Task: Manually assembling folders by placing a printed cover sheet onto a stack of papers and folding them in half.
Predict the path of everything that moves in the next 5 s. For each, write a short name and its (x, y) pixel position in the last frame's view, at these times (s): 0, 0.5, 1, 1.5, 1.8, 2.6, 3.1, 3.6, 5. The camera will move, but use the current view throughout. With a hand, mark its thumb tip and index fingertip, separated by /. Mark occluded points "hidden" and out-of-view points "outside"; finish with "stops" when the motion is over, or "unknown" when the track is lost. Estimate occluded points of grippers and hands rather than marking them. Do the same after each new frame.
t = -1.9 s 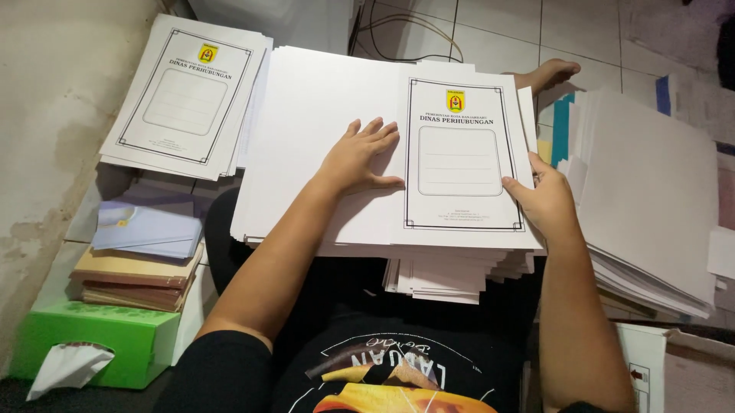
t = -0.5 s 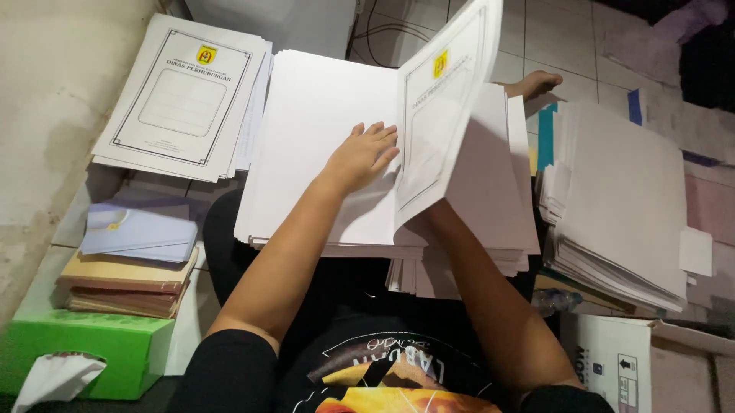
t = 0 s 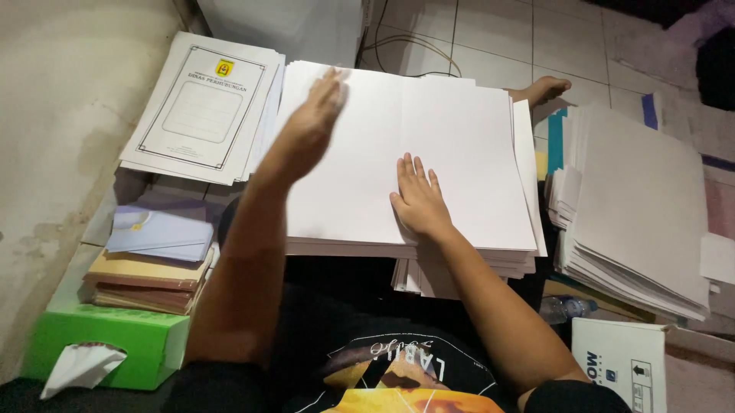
left hand: (331, 92)/(337, 67) (377, 126)/(381, 107) (376, 127)/(379, 111) (374, 128)/(377, 107) (371, 127)/(377, 106) (366, 126)/(372, 107) (389, 144)/(385, 120) (409, 145)/(402, 119) (404, 200)/(398, 168)
right hand: (392, 193)/(399, 161) (390, 142)/(400, 117) (389, 157)/(397, 130) (387, 107)/(399, 83) (389, 114)/(400, 89) (384, 96)/(397, 75) (435, 133)/(455, 111) (441, 130)/(459, 109) (386, 85)/(397, 66)

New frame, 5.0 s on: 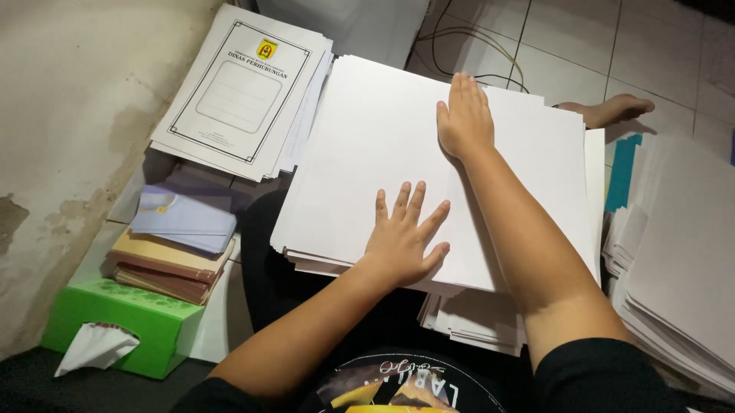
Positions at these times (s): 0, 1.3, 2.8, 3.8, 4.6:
white printed folder with yellow crest: (239, 92) (239, 92) (306, 91) (525, 199) (537, 183)
left hand: (449, 244)/(445, 204) (443, 222)/(436, 183) (368, 178)/(383, 172) (460, 228)/(461, 174) (456, 220)/(459, 174)
right hand: (443, 103)/(458, 81) (494, 158)/(519, 137) (390, 122)/(366, 102) (575, 250)/(594, 208) (584, 216)/(546, 177)

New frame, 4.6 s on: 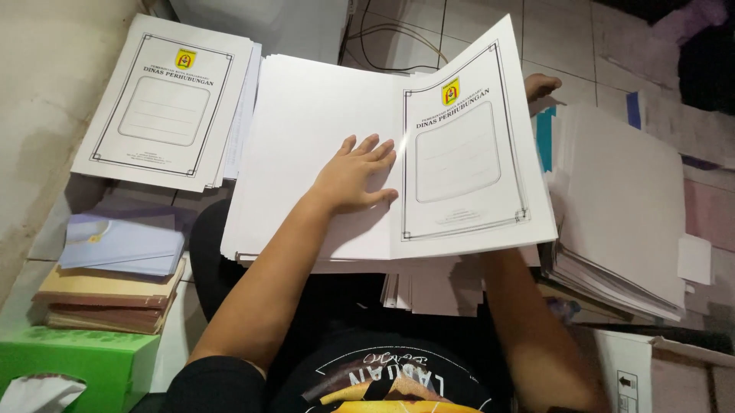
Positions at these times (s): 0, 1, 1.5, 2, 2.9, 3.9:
white printed folder with yellow crest: (465, 151) (389, 167) (382, 166) stops
left hand: (399, 196)/(397, 154) (366, 164)/(364, 138) (363, 166)/(359, 135) (355, 167)/(356, 138) (393, 102)/(388, 78) (354, 136)/(361, 119)
right hand: (500, 169)/(469, 142) (369, 210)/(385, 175) (369, 102)/(381, 74) (372, 223)/(386, 184) (452, 211)/(478, 182) (376, 131)/(393, 104)

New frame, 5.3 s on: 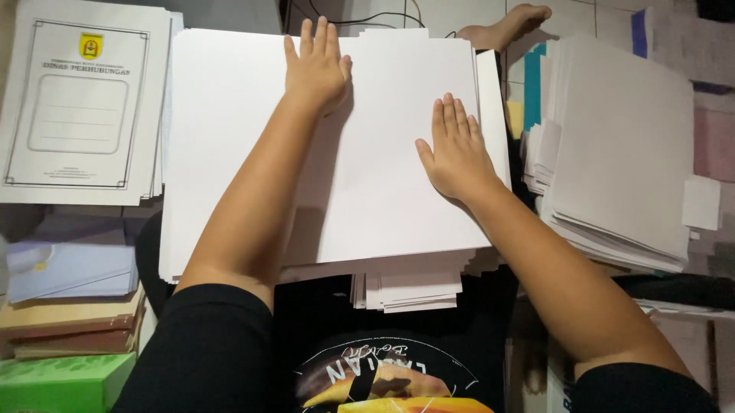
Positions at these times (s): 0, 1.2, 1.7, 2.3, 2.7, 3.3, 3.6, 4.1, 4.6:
left hand: (346, 57)/(330, 27) (307, 129)/(307, 95) (351, 210)/(344, 163) (361, 65)/(342, 32) (358, 133)/(342, 95) (346, 205)/(325, 164) (345, 204)/(323, 163) (365, 161)/(349, 125) (371, 102)/(345, 64)
right hand: (420, 141)/(439, 101) (331, 63)/(342, 33) (431, 110)/(465, 87) (429, 105)/(467, 79) (428, 104)/(467, 79) (322, 132)/(335, 90) (322, 62)/(339, 32) (432, 106)/(470, 80) (430, 100)/(462, 68)

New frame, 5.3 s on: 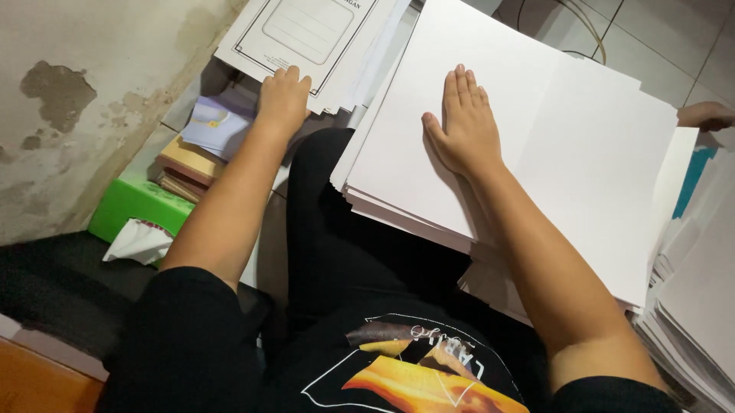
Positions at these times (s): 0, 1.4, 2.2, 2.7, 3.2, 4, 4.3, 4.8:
white printed folder with yellow crest: (308, 23) (609, 189) (607, 183) (606, 179) (615, 167) (521, 151) (521, 152) (510, 146)
left hand: (307, 113)/(304, 88) (530, 185)/(539, 137) (524, 189)/(539, 137) (525, 191)/(538, 140) (523, 189)/(535, 140) (421, 84)/(405, 81) (408, 124)/(388, 91) (486, 165)/(478, 126)
right hand: (427, 115)/(451, 73) (658, 231)/(687, 195) (661, 228)/(704, 206) (661, 217)/(702, 189) outside/(672, 164) (485, 192)/(505, 163) (479, 200)/(504, 166) (515, 122)/(535, 94)

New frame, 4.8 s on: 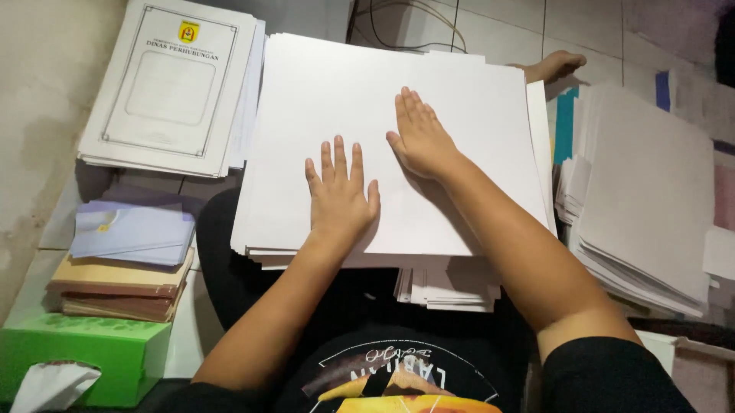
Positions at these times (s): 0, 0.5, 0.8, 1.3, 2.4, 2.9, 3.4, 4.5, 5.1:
left hand: (372, 178)/(355, 145) (373, 180)/(354, 147) (424, 216)/(414, 182) (414, 80)/(401, 53) (385, 142)/(383, 111) (377, 140)/(370, 106) (413, 153)/(420, 124) (347, 187)/(362, 174) (232, 170)/(199, 148)
right hand: (387, 130)/(398, 98) (402, 131)/(409, 101) (442, 150)/(451, 120) (443, 146)/(452, 115) (424, 180)/(445, 146) (407, 84)/(421, 55) (472, 122)/(509, 107) (351, 160)/(367, 121) (344, 158)/(358, 115)

